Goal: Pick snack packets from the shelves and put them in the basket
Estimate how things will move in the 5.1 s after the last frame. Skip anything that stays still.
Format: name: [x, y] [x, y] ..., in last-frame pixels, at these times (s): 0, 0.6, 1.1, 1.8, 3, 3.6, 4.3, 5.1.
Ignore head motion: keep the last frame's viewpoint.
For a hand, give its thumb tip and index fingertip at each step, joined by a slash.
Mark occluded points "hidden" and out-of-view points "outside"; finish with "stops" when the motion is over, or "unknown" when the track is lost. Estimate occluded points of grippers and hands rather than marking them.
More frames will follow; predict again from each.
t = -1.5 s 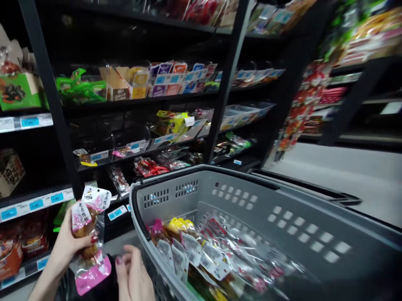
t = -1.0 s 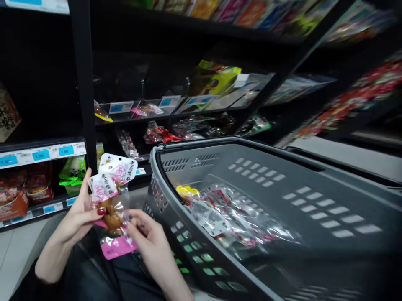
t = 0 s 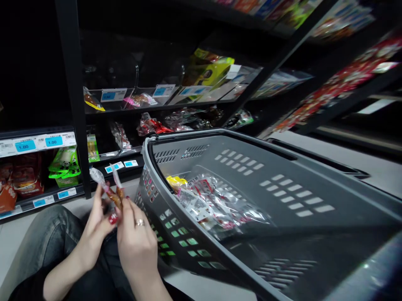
pink and white snack packets: [112, 193] [110, 207] [112, 210] stops
left hand: [112, 209]/[105, 184] [114, 207]/[116, 197] [119, 211]/[118, 203] [118, 210]/[119, 198] stops
right hand: [122, 213]/[119, 199] [126, 206]/[130, 205] [124, 206]/[128, 208] stops

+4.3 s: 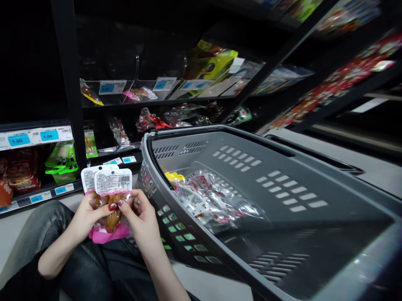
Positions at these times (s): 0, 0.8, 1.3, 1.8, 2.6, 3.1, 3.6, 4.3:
pink and white snack packets: [109, 205] [109, 205] [110, 205] [109, 205] [109, 205] [108, 191] [112, 207] [115, 206]
left hand: [115, 205]/[115, 196] [114, 205]/[116, 195] [115, 205]/[116, 195] [115, 205]/[116, 195] [113, 202]/[115, 195] [90, 180]/[96, 178] [114, 198]/[116, 195] [115, 202]/[122, 195]
right hand: [120, 199]/[125, 201] [120, 200]/[124, 202] [120, 200]/[124, 201] [120, 200]/[124, 201] [120, 200]/[124, 202] [137, 197]/[139, 195] [125, 198]/[120, 190] [115, 205]/[112, 194]

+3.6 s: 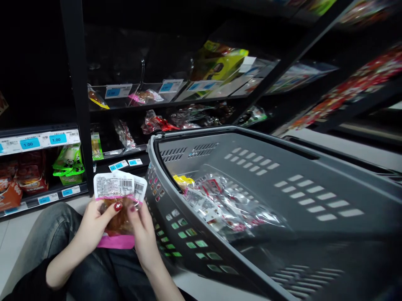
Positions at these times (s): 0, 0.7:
right hand: [132, 201]/[127, 193] [122, 208]/[119, 197]

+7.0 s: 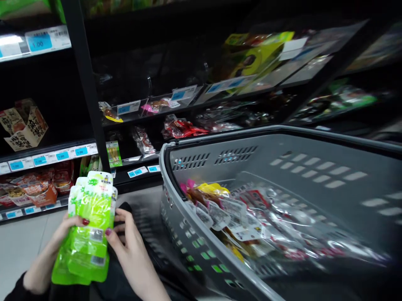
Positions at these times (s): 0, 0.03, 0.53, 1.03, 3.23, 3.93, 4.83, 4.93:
green snack packets: [87, 229] [93, 228] [121, 216] [123, 218] [113, 211] [122, 224] [123, 217] [123, 216]
left hand: [88, 219]/[89, 210] [93, 220]/[94, 210] [116, 208]/[126, 202] [123, 209]/[128, 204] [111, 207]/[118, 201] [111, 215]/[126, 205] [121, 213]/[125, 206] [122, 212]/[125, 205]
right hand: [111, 227]/[115, 212] [111, 227]/[117, 208] [130, 217]/[133, 198] [134, 215]/[137, 213] [140, 223]/[137, 208] [136, 210]/[133, 209] [129, 217]/[136, 212] [131, 215]/[137, 211]

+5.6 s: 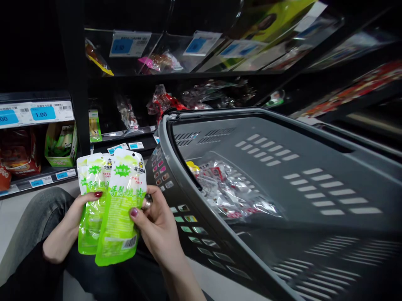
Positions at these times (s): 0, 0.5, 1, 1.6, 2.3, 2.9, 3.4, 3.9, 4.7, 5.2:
green snack packets: [112, 207] [100, 205] [95, 202] [99, 212] [103, 204] [105, 211] [117, 209] [119, 208] [101, 213] [100, 221]
left hand: [102, 195]/[110, 187] [102, 196]/[109, 190] [92, 194]/[99, 189] [82, 216]/[103, 181] [102, 211]/[110, 191] [106, 197]/[112, 192] [107, 191]/[115, 189] [105, 189]/[114, 186] [89, 189]/[98, 185] unknown
right hand: [130, 206]/[136, 193] [152, 196]/[131, 186] [153, 197]/[138, 195] [132, 199]/[124, 204] [127, 193]/[117, 189] [118, 199]/[125, 199] [140, 189]/[138, 188] [149, 192]/[150, 199] [165, 203]/[166, 206] [154, 202]/[149, 202]

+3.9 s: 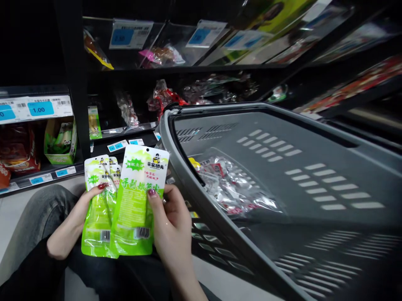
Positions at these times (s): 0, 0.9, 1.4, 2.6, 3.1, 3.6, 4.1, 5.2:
green snack packets: [119, 205] [102, 210] [101, 218] [109, 210] [120, 203] [120, 206] [121, 207] [123, 205]
left hand: [106, 186]/[114, 183] [89, 186]/[98, 182] unknown
right hand: [150, 189]/[151, 195] [167, 199]/[168, 202] [155, 198]/[151, 198] [113, 204]/[113, 210] [152, 191]/[157, 199] [147, 195]/[149, 190] [147, 195]/[150, 192] [152, 193]/[155, 191]

